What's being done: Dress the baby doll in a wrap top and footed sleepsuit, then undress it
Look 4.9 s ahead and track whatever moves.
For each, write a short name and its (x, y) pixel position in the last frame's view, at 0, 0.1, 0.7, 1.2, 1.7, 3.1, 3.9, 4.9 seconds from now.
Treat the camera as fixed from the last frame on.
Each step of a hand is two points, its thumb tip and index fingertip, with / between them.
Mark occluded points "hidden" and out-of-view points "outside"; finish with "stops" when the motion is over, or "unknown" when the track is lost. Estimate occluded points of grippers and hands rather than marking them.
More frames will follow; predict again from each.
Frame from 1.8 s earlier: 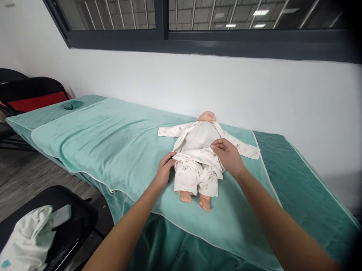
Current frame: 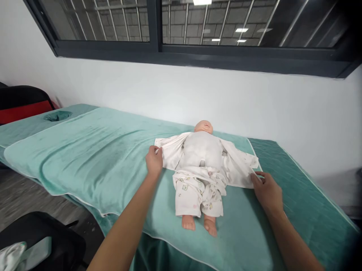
white printed baby pants: (199, 190) (199, 190) (199, 190) (199, 193) (199, 189) (199, 182) stops
left hand: (161, 148)/(160, 150) (161, 152)/(160, 149) (181, 161)/(181, 162) (185, 177)/(184, 178) (182, 165)/(180, 166) (187, 151)/(184, 153) (181, 148)/(178, 151) (184, 154)/(184, 153)
right hand: (253, 174)/(255, 174) (253, 175)/(258, 177) (230, 178)/(229, 176) (221, 177)/(221, 173) (219, 178)/(222, 179) (220, 160)/(223, 163) (217, 160)/(218, 164) (219, 163)/(222, 161)

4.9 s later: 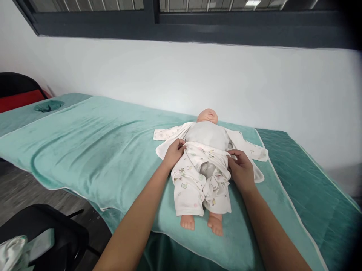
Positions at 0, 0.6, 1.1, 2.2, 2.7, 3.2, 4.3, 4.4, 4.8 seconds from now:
white printed baby pants: (201, 178) (201, 178) (202, 176) (206, 179) (205, 179) (204, 177) (204, 173) (204, 174) (204, 170)
left hand: (185, 147)/(186, 146) (188, 153)/(190, 147) (189, 154)/(193, 145) (189, 147)/(193, 144) (197, 144)/(197, 142) (198, 140)/(195, 141) (191, 135)/(189, 137) (191, 137)/(188, 139) (187, 129)/(185, 132)
right hand: (225, 156)/(228, 154) (222, 160)/(222, 158) (219, 158)/(225, 153) (224, 151)/(227, 150) (223, 153)/(225, 150) (220, 148)/(222, 152) (225, 144)/(225, 143) (224, 144)/(226, 144) (224, 143)/(222, 142)

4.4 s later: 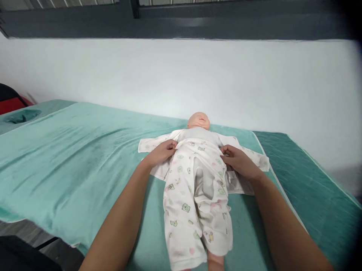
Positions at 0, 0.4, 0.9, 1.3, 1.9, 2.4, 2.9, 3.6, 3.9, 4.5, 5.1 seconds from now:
white printed baby pants: (197, 196) (197, 190) (196, 187) (197, 187) (199, 190) (201, 188) (202, 188) (200, 187) stops
left hand: (180, 150)/(177, 151) (176, 140)/(174, 143) (180, 146)/(180, 146) (181, 148)/(182, 146) (180, 156)/(182, 148) (183, 157)/(190, 149) (185, 152)/(191, 146) unknown
right hand: (219, 157)/(221, 155) (220, 154)/(218, 152) (215, 156)/(210, 152) (213, 153)/(211, 146) (212, 158)/(208, 149) (207, 159)/(204, 150) (208, 152)/(207, 150) (210, 153)/(209, 147) (220, 145)/(219, 144) (206, 143)/(208, 141) (204, 133)/(209, 140)

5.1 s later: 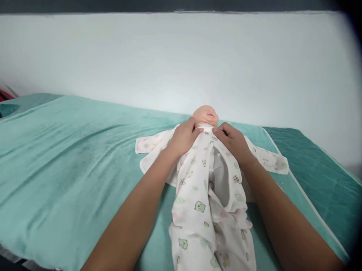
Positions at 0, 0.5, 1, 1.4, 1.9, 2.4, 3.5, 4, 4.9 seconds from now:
white printed baby pants: (209, 196) (208, 188) (208, 185) (209, 185) (208, 185) (210, 196) (214, 234) (214, 233) (216, 210)
left hand: (201, 128)/(197, 131) (202, 124)/(199, 126) (201, 126)/(197, 128) (198, 122)/(195, 123) (200, 123)/(203, 125) (192, 129)/(196, 129) outside outside outside
right hand: (214, 130)/(220, 138) (213, 125)/(220, 132) (215, 128)/(216, 134) (216, 125)/(219, 131) (214, 125)/(219, 131) (228, 137)/(220, 131) outside outside outside

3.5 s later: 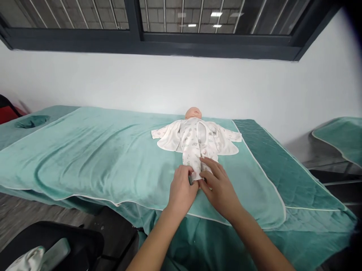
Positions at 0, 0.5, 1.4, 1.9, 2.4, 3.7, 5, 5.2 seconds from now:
left hand: (195, 179)/(194, 175) (186, 181)/(188, 182) (214, 177)/(215, 175) (206, 178)/(209, 178) (207, 188)/(210, 189) (199, 192)/(206, 193) (180, 134)/(182, 130) (183, 122)/(186, 119)
right hand: (204, 179)/(202, 180) (205, 183)/(204, 184) (222, 175)/(220, 173) (219, 181)/(217, 180) (229, 188)/(224, 185) (206, 172)/(196, 164) (214, 140)/(212, 134) (206, 122)/(203, 121)

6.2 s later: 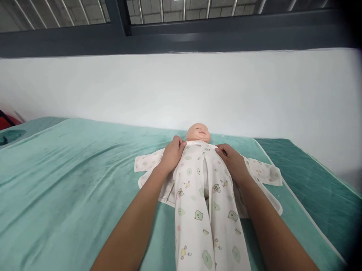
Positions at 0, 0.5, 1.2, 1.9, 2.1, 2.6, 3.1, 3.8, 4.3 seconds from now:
white printed baby pants: (206, 202) (206, 201) (208, 219) (205, 220) (204, 219) (205, 219) (210, 213) (207, 220) (207, 220)
white baby wrap top: (251, 170) (251, 170) (251, 170) (251, 170) (251, 170) (251, 170) (251, 170) (251, 170) (243, 179)
left hand: (185, 143)/(183, 146) (190, 147)/(200, 142) (181, 168)/(184, 150) (174, 219)/(177, 200) (186, 226)/(184, 200) (178, 216)/(184, 192) (185, 213)/(194, 200) (170, 222)/(175, 224) (145, 189)/(142, 181)
right hand: (217, 149)/(217, 153) (216, 147)/(210, 146) (222, 180)/(222, 158) (226, 223)/(217, 214) (220, 213)/(213, 206) (227, 238)/(221, 236) (230, 241)/(220, 234) (232, 242)/(223, 238) (270, 207)/(278, 204)

